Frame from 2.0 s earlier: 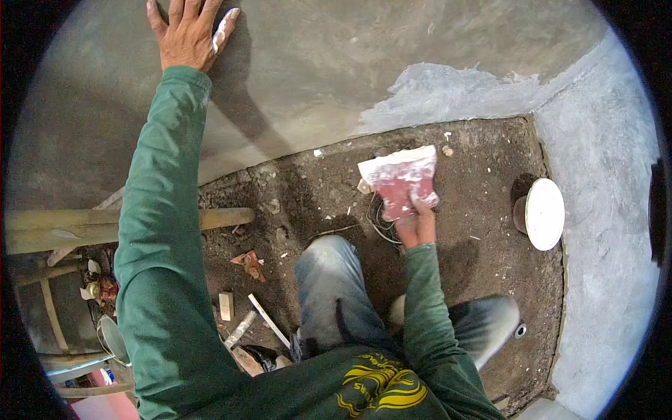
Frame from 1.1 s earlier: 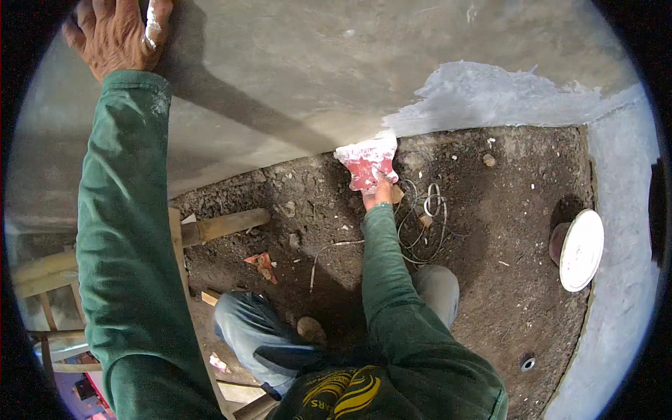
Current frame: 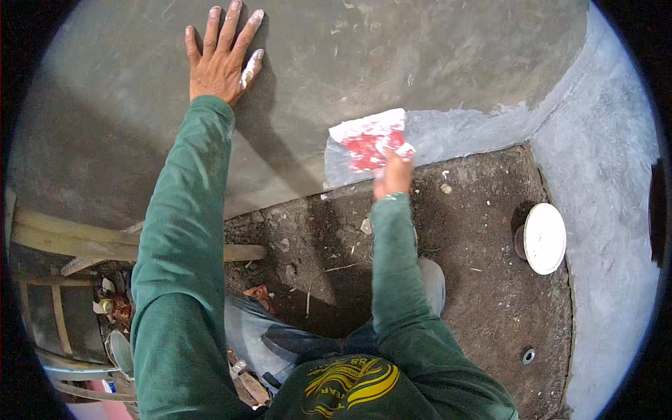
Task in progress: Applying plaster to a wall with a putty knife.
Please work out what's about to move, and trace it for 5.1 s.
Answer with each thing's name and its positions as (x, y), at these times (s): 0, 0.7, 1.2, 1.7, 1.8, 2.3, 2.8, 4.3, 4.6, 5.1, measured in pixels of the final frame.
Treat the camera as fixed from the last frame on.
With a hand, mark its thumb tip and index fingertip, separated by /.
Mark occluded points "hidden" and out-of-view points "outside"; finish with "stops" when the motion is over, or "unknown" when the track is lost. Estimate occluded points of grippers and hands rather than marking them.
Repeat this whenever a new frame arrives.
red putty knife: (371, 142) (322, 212) (320, 196) (343, 164) (388, 179) (388, 185) (315, 201) (279, 170) (299, 170) (394, 170)
left hand: (271, 48)/(273, 13) (267, 60)/(271, 25) (271, 63)/(281, 28) (267, 64)/(276, 27) (260, 62)/(269, 26) (265, 59)/(270, 25) (268, 63)/(292, 28) unknown
right hand: (385, 152)/(390, 146) (324, 215)/(326, 211) (323, 193)/(327, 188) (353, 181)/(356, 171) (386, 187)/(390, 181) (385, 189)/(392, 185) (321, 199)/(327, 191) (285, 175)/(288, 167) (310, 182)/(314, 168) (388, 180)/(395, 168)

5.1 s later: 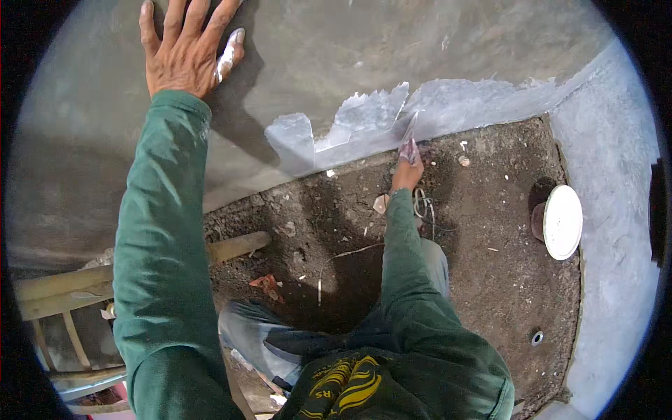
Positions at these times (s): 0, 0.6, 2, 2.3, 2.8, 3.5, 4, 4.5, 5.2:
red putty knife: (410, 142) (282, 174) (335, 126) (435, 117) (361, 139) (405, 104) (421, 128) (365, 134) (320, 182)
left hand: (238, 26)/outside (236, 22)/outside (211, 63)/(211, 17) (190, 111)/(191, 39) unknown
right hand: (402, 153)/(410, 139) (278, 190)/(286, 177) (359, 138)/(355, 122) (424, 141)/(438, 126) (361, 156)/(372, 133) (406, 112)/(411, 106) (429, 136)/(432, 125) (359, 148)/(369, 129) (329, 181)/(327, 172)

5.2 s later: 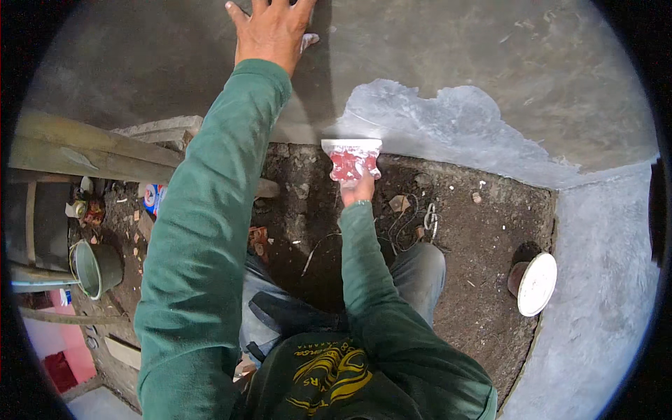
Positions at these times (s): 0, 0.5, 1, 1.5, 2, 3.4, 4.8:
red putty knife: (353, 160) (367, 117) (361, 166) (338, 151) (393, 131) (349, 166) (407, 154)
left hand: (302, 35)/outside (300, 36)/outside (302, 34)/outside (306, 32)/outside (294, 35)/outside (290, 31)/outside (288, 34)/outside
right hand: (363, 162)/(363, 154) (383, 124)/(384, 112) (371, 173)/(372, 164) (344, 152)/(344, 143) (388, 153)/(392, 138) (350, 168)/(351, 161) (407, 154)/(411, 149)

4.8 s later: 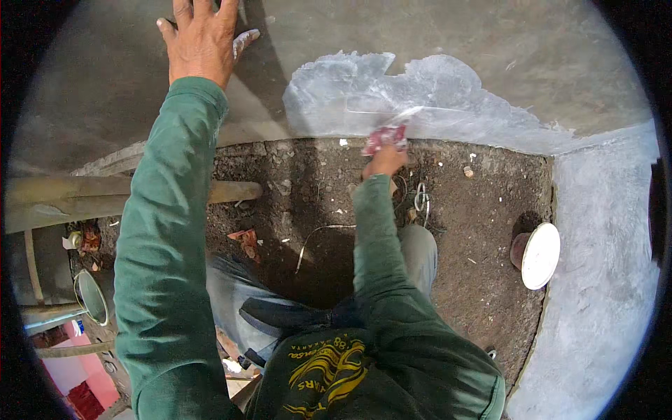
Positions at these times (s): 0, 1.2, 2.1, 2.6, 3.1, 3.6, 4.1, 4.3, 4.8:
red putty knife: (387, 136) outside (357, 78) (333, 40) (324, 104) (311, 36) (319, 107) (414, 87) (384, 128)
left hand: (232, 34)/outside (254, 24)/outside (249, 30)/outside (193, 42)/outside (187, 37)/outside (177, 42)/outside (175, 46)/outside (177, 45)/outside (172, 51)/outside
right hand: (387, 136)/(391, 130) (521, 11)/outside (348, 100)/(355, 79) (335, 91)/(320, 49) (330, 136)/(329, 114) (303, 83)/(313, 45) (325, 139)/(321, 115) (391, 110)/(401, 92) (365, 141)/(382, 125)

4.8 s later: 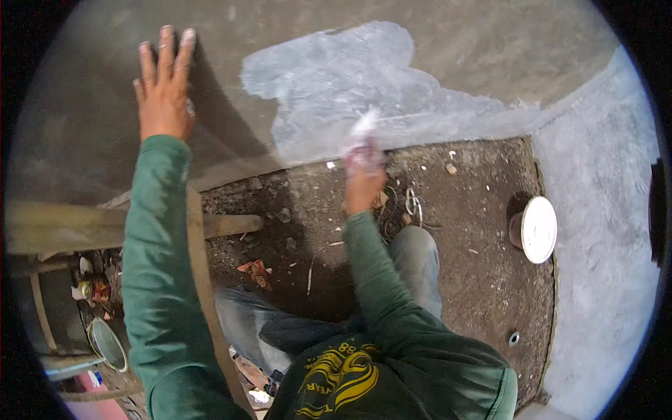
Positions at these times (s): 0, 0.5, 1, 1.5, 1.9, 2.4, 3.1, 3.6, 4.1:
red putty knife: (363, 143) (379, 139) (337, 168) (317, 154) (362, 167) (375, 144) (446, 143) (335, 129) (427, 145)
left hand: (171, 97)/(190, 39) (175, 91)/(195, 32) (168, 95)/(184, 35) (176, 97)/(182, 32) (241, 35)/outside (254, 8)/outside unknown
right hand: (349, 158)/(361, 140) (381, 140)/(392, 127) (338, 175)/(336, 170) (319, 156)/(317, 151) (372, 169)/(368, 162) (386, 155)/(384, 148) (451, 147)/(456, 143) (328, 150)/(336, 137) (434, 153)/(442, 143)

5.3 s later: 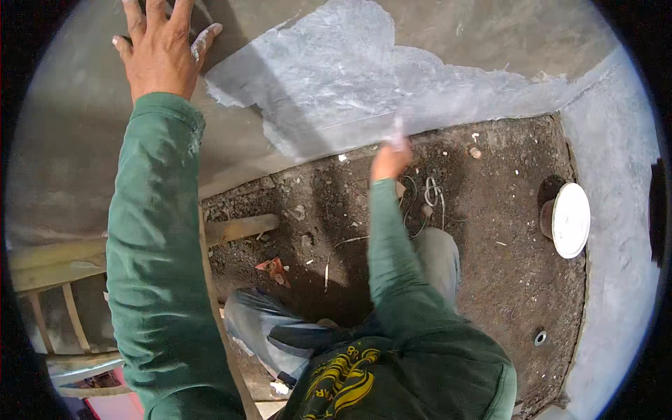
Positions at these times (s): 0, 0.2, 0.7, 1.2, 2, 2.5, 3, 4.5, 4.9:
red putty knife: (397, 133) (291, 158) (450, 123) (238, 137) (372, 88) (390, 55) (451, 76) (375, 69) (414, 38)
right hand: (384, 136)/(389, 123) (285, 167)/(290, 155) (442, 130)/(448, 127) (240, 164)/(244, 147) (365, 122)/(363, 93) (380, 79)/(384, 70) (440, 109)/(446, 93) (372, 110)/(370, 88) (398, 66)/(406, 49)

